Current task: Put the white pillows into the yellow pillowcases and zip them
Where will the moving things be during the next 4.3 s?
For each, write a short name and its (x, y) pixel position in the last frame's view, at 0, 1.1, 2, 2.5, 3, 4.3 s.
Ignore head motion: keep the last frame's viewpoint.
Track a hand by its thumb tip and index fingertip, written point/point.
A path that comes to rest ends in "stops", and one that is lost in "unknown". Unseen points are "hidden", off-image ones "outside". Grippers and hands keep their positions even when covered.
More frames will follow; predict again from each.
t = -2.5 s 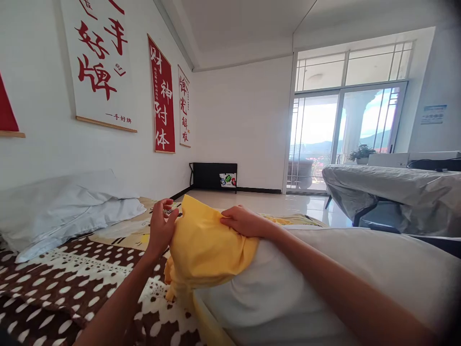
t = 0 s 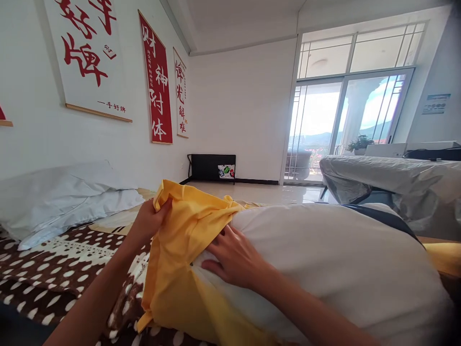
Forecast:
white pillow with navy stripe: (317, 269) (322, 273) (312, 269) (317, 269) (316, 278) (330, 283)
yellow pillowcase: (180, 259) (187, 241) (191, 255) (196, 261) (192, 261) (195, 227)
left hand: (174, 200)/(172, 206) (222, 235)/(225, 242) (179, 209)/(180, 203) (189, 201)/(190, 202) (186, 213)/(175, 217) (164, 201)/(166, 201)
right hand: (202, 265)/(201, 245) (209, 264)/(202, 258) (239, 209)/(236, 213) (245, 202)/(247, 213) (234, 214)/(241, 219) (251, 207)/(258, 204)

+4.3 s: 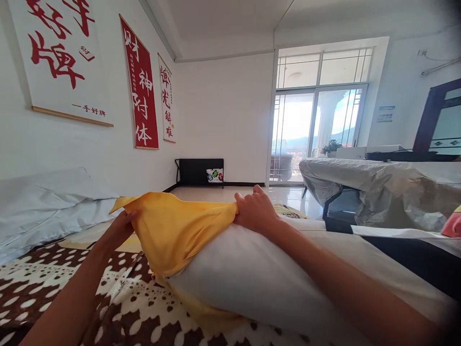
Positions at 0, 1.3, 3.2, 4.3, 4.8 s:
white pillow with navy stripe: (303, 279) (263, 255) (261, 260) (273, 260) (275, 271)
yellow pillowcase: (176, 235) (169, 246) (162, 261) (166, 222) (163, 254)
left hand: (142, 210)/(146, 210) (135, 197)/(130, 211) (138, 212)/(137, 216) unknown
right hand: (232, 211)/(239, 207) (242, 198)/(239, 202) (256, 217)/(244, 208) (232, 211)/(236, 210) (223, 215)/(224, 217)

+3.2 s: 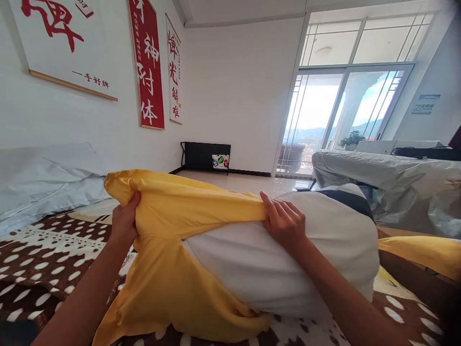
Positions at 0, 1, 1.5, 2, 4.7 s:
white pillow with navy stripe: (274, 255) (288, 257) (285, 265) (280, 262) (221, 270)
yellow pillowcase: (166, 245) (171, 205) (167, 236) (161, 237) (217, 216)
right hand: (271, 209)/(258, 197) (244, 200)/(247, 198) (232, 203)/(233, 204) (231, 204)/(230, 207) (189, 286)/(189, 277)

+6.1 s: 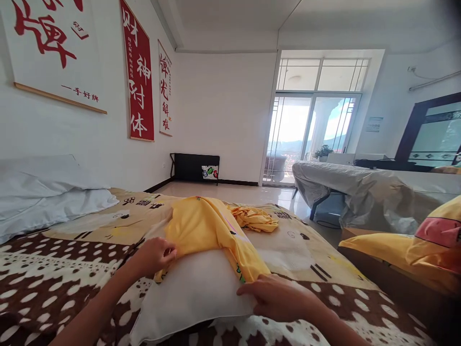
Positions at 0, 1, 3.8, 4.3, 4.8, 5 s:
white pillow with navy stripe: (202, 274) (201, 254) hidden (204, 268) stops
left hand: (175, 251)/(168, 260) (179, 219)/(176, 226) (181, 257)/(188, 260) unknown

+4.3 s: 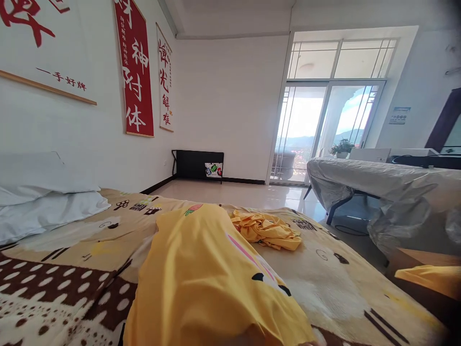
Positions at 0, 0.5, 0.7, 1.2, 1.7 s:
yellow pillowcase: (199, 260) (201, 255) (204, 259) (206, 253) (205, 243)

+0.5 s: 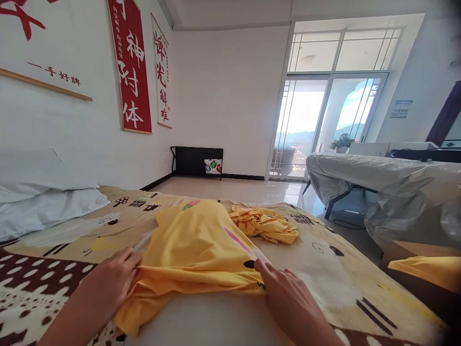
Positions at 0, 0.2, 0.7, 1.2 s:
yellow pillowcase: (198, 252) (201, 255) (202, 249) (202, 240)
right hand: (277, 292)/(255, 274) (290, 251)/(283, 249) (304, 236)/(302, 234) (277, 235)/(278, 240)

